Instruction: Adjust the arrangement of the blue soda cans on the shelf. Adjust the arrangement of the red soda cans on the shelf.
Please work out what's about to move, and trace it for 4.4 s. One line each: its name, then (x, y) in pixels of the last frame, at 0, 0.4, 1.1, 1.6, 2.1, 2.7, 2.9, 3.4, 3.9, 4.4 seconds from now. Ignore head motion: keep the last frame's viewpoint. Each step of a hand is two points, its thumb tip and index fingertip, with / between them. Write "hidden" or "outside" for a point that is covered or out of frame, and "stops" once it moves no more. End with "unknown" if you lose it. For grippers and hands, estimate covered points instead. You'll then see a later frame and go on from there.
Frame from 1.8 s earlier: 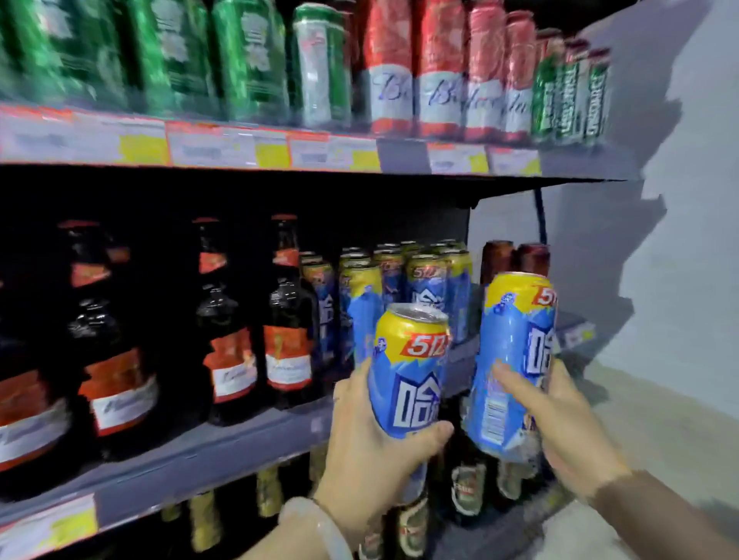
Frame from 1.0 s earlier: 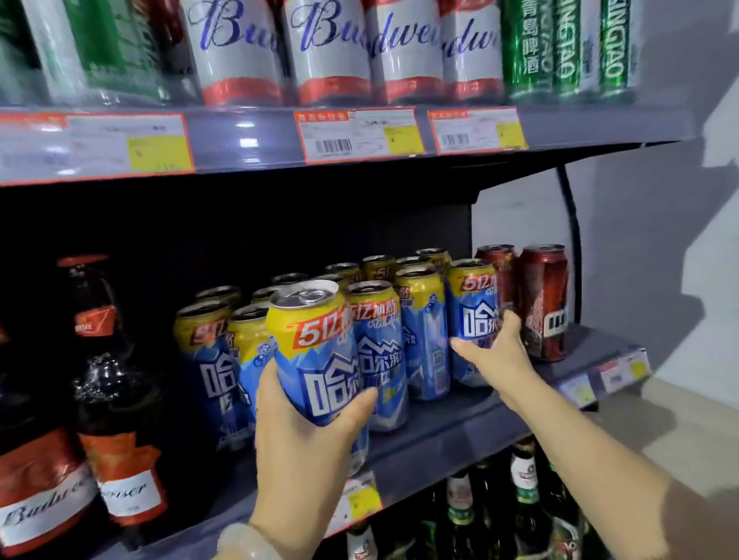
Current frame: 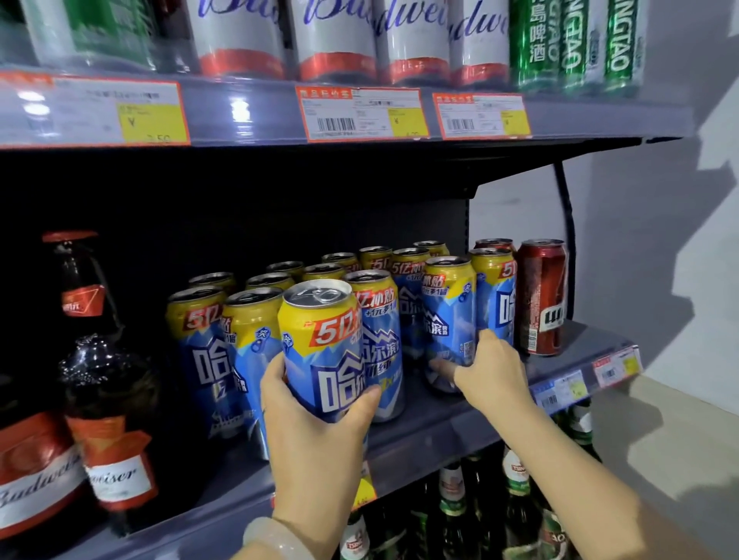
blue and yellow Harbin beer can: (324, 364) (327, 365) (347, 344) hidden hidden hidden hidden hidden hidden hidden
blue and yellow Harbin beer can: (378, 341) (379, 332) (405, 336) hidden hidden hidden hidden hidden hidden hidden
left hand: (382, 387)/(308, 344) (385, 391)/(308, 350) (387, 378)/(340, 369) outside unknown
right hand: (429, 357)/(472, 349) (363, 384)/(396, 331) (399, 386)/(430, 351) outside unknown

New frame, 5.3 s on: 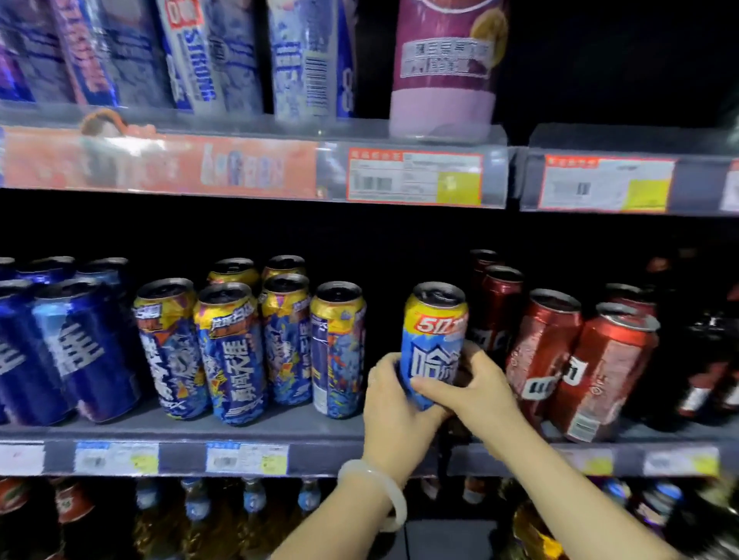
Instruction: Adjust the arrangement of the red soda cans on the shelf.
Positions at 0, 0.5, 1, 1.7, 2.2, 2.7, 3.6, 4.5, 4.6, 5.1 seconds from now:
blue and yellow Harbin beer can: (433, 346) (615, 469) outside outside outside outside outside outside outside outside
left hand: (452, 401)/(421, 357) (628, 556)/(568, 474) outside outside unknown
right hand: (413, 384)/(433, 343) (562, 513)/(593, 443) outside outside outside outside outside outside outside outside

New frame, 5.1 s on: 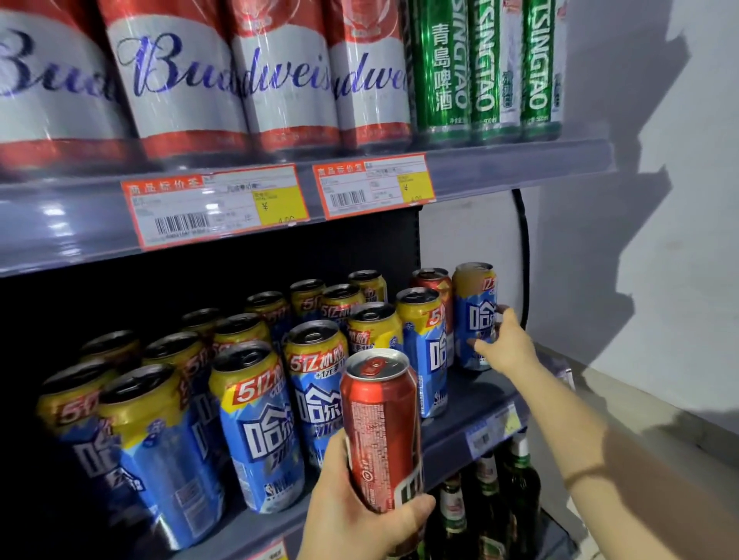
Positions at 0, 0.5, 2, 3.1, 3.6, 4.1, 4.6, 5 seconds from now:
blue and yellow Harbin beer can: (476, 316) (446, 332) (446, 332) hidden hidden hidden hidden hidden
red Wusu beer can: (383, 441) (368, 450) (331, 477) hidden hidden hidden hidden hidden
red Budweiser can: (436, 294) (436, 294) (448, 415) hidden hidden hidden hidden hidden
left hand: (442, 522)/(385, 424) (429, 528)/(368, 425) (406, 508)/(360, 450) unknown
right hand: (470, 342)/(491, 320) (447, 312)/(445, 261) (428, 393)/(437, 319) unknown

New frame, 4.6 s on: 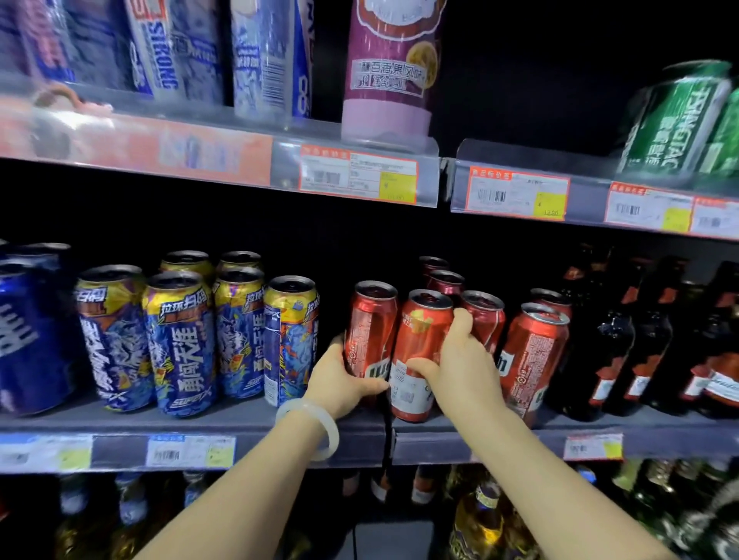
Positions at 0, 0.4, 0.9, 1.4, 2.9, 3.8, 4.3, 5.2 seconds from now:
red Wusu beer can: (371, 341) (374, 357) stops
red Budweiser can: (418, 354) (420, 376) stops
blue patterned Snow SuperX can: (240, 333) (240, 333) (240, 333) (244, 339) (239, 342) (239, 353) (240, 343) (240, 343)
blue patterned Snow SuperX can: (115, 337) (115, 337) (115, 337) (115, 337) (115, 337) (114, 345) (109, 360) (109, 361)
left hand: (391, 385)/(363, 350) (338, 394)/(317, 361) (196, 332)/(190, 305) (256, 316)/(255, 265) (245, 289)/(232, 242) (127, 325)/(126, 267) (171, 327)/(162, 256) (189, 334)/(177, 263)
right hand: (411, 352)/(450, 312) (372, 359)/(399, 327) (275, 353)/(315, 328) (268, 386)/(306, 347) (270, 388)/(321, 350) (147, 328)/(181, 276) (221, 325)/(231, 259) (238, 334)/(242, 253)

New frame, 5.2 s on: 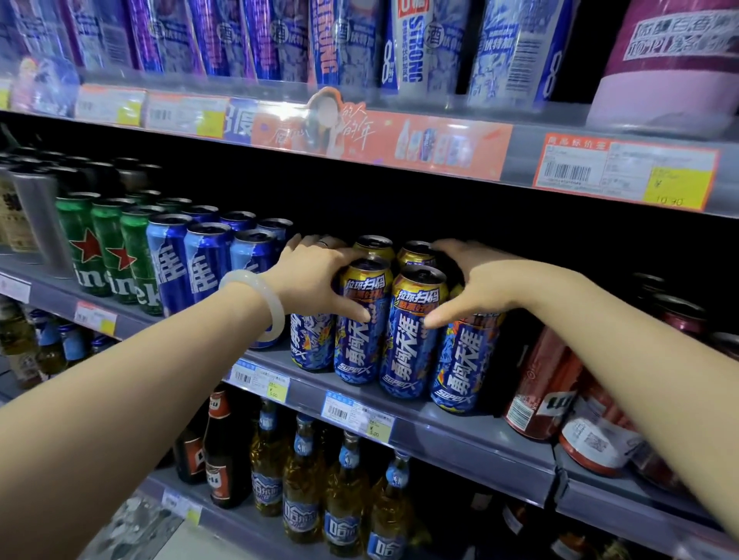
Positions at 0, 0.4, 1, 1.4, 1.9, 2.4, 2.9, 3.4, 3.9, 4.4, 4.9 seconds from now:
blue patterned Snow SuperX can: (312, 323) (317, 318) (317, 318) (317, 318) (317, 318) (317, 318) (317, 318) (315, 308) (327, 295) (336, 243) (336, 243)
blue and yellow Harbin beer can: (373, 248) (373, 248) (377, 252) (398, 249) (409, 255) (406, 260) (401, 255) (401, 255) (401, 255) (401, 255) (393, 276)
blue can with yellow top: (418, 253) (418, 253) (421, 256) (446, 263) (455, 267) stops
left hand: (374, 314)/(369, 247) (400, 304)/(383, 253) (387, 260)/(372, 241) (415, 266)/(401, 245) (421, 265)/(412, 242) (414, 247)/(404, 242) (370, 200)/(353, 202) (331, 278)/(334, 242) (343, 260)/(337, 224) (381, 229)/(361, 233) (389, 334)/(345, 288)
right hand: (418, 324)/(426, 244) (456, 331)/(465, 274) (429, 270)/(420, 222) (443, 279)/(439, 241) (451, 282)/(447, 260) (438, 274)/(443, 260) (469, 220)/(468, 236) (449, 311)/(463, 258) (449, 317)/(457, 271) (443, 309)/(455, 260) (365, 238)/(378, 252)

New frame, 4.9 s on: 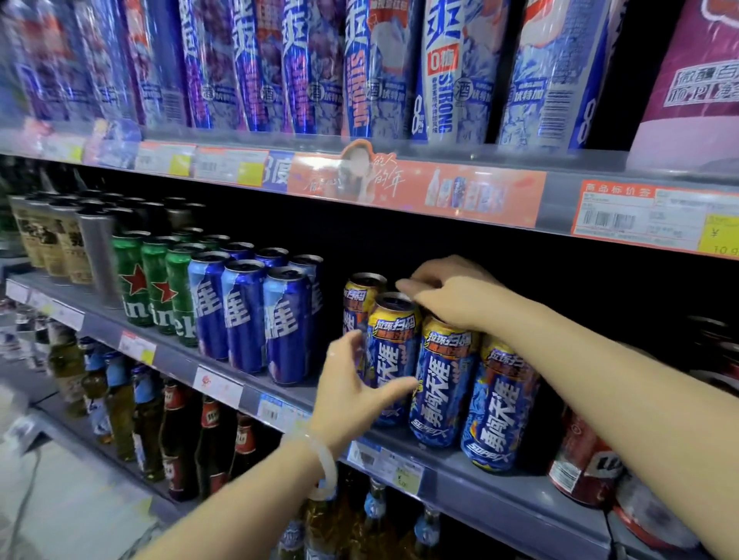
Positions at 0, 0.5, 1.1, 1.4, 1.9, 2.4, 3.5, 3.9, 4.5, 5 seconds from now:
blue patterned Snow SuperX can: (443, 381) (443, 381) (443, 381) (443, 381) (443, 381) (443, 381) (443, 381) (443, 381) (418, 371) (415, 376)
blue patterned Snow SuperX can: (390, 358) (345, 350) (342, 350) (366, 358) stops
blue and yellow Harbin beer can: (422, 316) (414, 337) (410, 337) (410, 336) (412, 284) (408, 291) (422, 404) (373, 423) (318, 422) (307, 428)
left hand: (418, 378)/(373, 327) (367, 369)/(341, 336) (364, 366)/(342, 327) (370, 378)/(315, 331) (394, 377)/(363, 325) (423, 330)/(390, 287) (387, 394)/(360, 349) (408, 467)/(376, 412) (359, 455)/(327, 406) (348, 455)/(314, 413)
right hand: (394, 279)/(407, 291) (403, 290)/(422, 266) (409, 297)/(419, 269) (394, 303)/(419, 270) (396, 285)/(403, 232) (402, 317)/(417, 236) (404, 388)/(432, 295) (427, 345)/(435, 288) (399, 357)/(408, 293) (357, 317)/(387, 284)

